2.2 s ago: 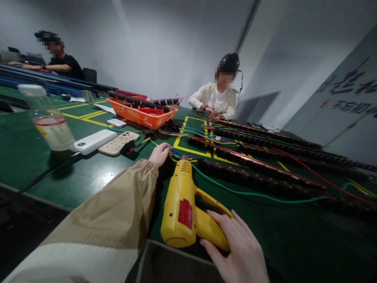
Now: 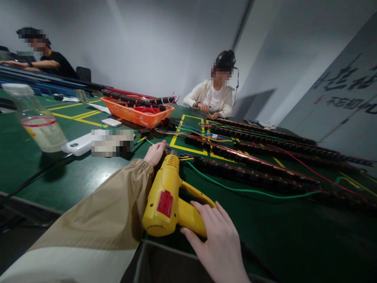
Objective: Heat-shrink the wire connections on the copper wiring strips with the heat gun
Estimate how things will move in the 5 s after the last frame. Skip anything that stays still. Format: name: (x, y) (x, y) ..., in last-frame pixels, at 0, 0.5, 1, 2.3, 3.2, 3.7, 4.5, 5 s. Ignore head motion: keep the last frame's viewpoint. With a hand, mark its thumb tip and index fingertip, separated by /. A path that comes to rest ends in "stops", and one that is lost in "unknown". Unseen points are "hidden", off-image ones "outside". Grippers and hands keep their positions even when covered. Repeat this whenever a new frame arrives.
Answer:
yellow heat gun: (168, 201) (187, 223) (185, 229) (186, 205) (174, 212) (177, 220) (190, 230) (190, 230)
copper wiring strip with colored wires: (242, 157) (242, 157) (242, 157) (247, 159) (285, 141) (282, 165) (263, 167) (217, 159)
left hand: (166, 141)/(170, 147) (169, 144)/(169, 140) (190, 161)/(189, 152) (208, 152)/(206, 143) (221, 131)/(213, 113) (218, 153)/(204, 146) (210, 158)/(191, 158) unknown
right hand: (184, 224)/(191, 204) (208, 246)/(215, 225) (210, 256)/(217, 231) (221, 229)/(216, 230) (192, 274)/(209, 234) (196, 269)/(212, 233) (273, 172)/(266, 165) (239, 175)/(227, 156)

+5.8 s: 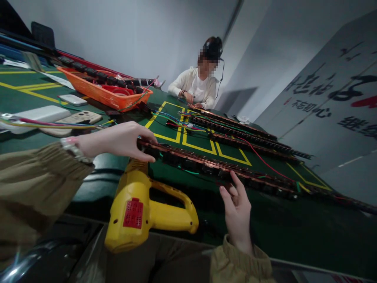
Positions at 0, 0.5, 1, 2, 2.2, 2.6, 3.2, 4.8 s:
yellow heat gun: (138, 208) (138, 208) (138, 205) (153, 217) (157, 218) (170, 217) (168, 220) hidden
copper wiring strip with colored wires: (212, 168) (218, 169) (213, 165) (215, 177) (217, 178) (224, 177) (221, 179) (207, 177)
left hand: (154, 158)/(155, 147) (172, 156)/(172, 144) (155, 142)/(156, 134) (133, 142)/(135, 138) (133, 151)/(134, 151) (144, 152)/(144, 152) (110, 152)/(109, 150) (98, 153)/(95, 160)
right hand: (220, 186)/(231, 172) (212, 187)/(218, 177) (149, 227)/(162, 198) (173, 235)/(176, 209) (180, 233)/(178, 213) (188, 241)/(190, 223) (188, 245)/(189, 202) unknown

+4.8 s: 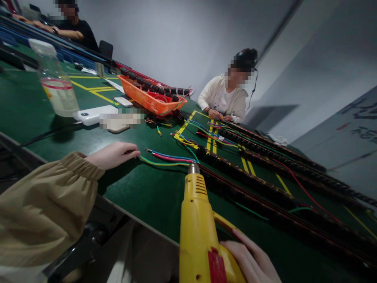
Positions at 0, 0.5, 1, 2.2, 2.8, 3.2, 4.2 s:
yellow heat gun: hidden hidden (202, 238) outside (307, 260) hidden hidden
copper wiring strip with colored wires: (262, 208) (252, 206) (259, 210) (294, 227) (287, 212) (281, 195) (277, 193)
left hand: (141, 154)/(136, 158) (142, 153)/(138, 157) (140, 151)/(137, 156) (145, 147)/(138, 153) (149, 152)/(142, 157) (158, 152)/(152, 157) (155, 138)/(147, 146)

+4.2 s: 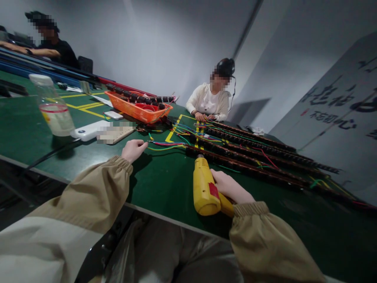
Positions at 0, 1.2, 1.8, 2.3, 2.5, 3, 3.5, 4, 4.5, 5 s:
yellow heat gun: hidden (185, 179) (162, 184) (147, 182) (146, 181) (154, 182) (177, 179) (187, 178) (174, 182) (150, 184)
left hand: (149, 144)/(142, 152) (148, 137)/(143, 146) (147, 135)/(143, 144) (147, 136)/(146, 143) (149, 136)/(144, 143) (148, 136)/(144, 144) stops

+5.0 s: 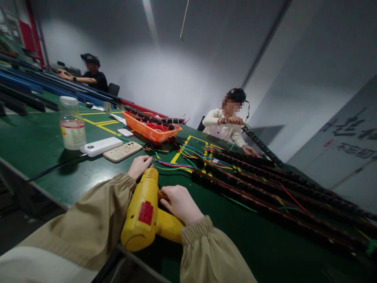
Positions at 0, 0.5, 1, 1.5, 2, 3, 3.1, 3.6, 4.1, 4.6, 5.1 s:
yellow heat gun: (146, 213) (159, 215) (187, 208) (187, 206) (174, 212) (144, 211) (144, 211) (149, 214) (149, 214) (145, 213) (153, 214)
right hand: (160, 200)/(165, 200) (172, 203)/(176, 203) (197, 200)/(199, 203) (202, 204)/(203, 208) (192, 204)/(193, 210) (168, 203)/(171, 204) (166, 207)/(171, 205) (200, 182)/(206, 173) (205, 183)/(209, 179) (168, 205)/(170, 199) (176, 209)/(178, 208)

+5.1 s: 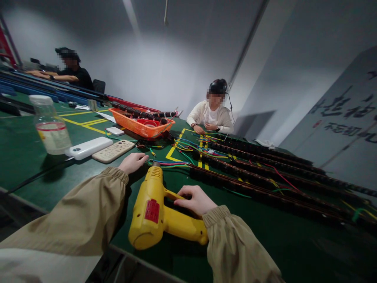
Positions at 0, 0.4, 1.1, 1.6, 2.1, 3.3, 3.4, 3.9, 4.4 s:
yellow heat gun: (153, 211) (174, 210) (182, 206) (166, 207) (140, 207) (173, 201) (176, 202) (189, 208) (187, 207)
right hand: (174, 203)/(176, 201) (192, 203)/(194, 205) (197, 201)/(199, 205) (182, 201)/(185, 204) (161, 199)/(164, 200) (187, 197)/(190, 198) (190, 197)/(192, 198) (202, 203)/(203, 205) (200, 204)/(203, 207)

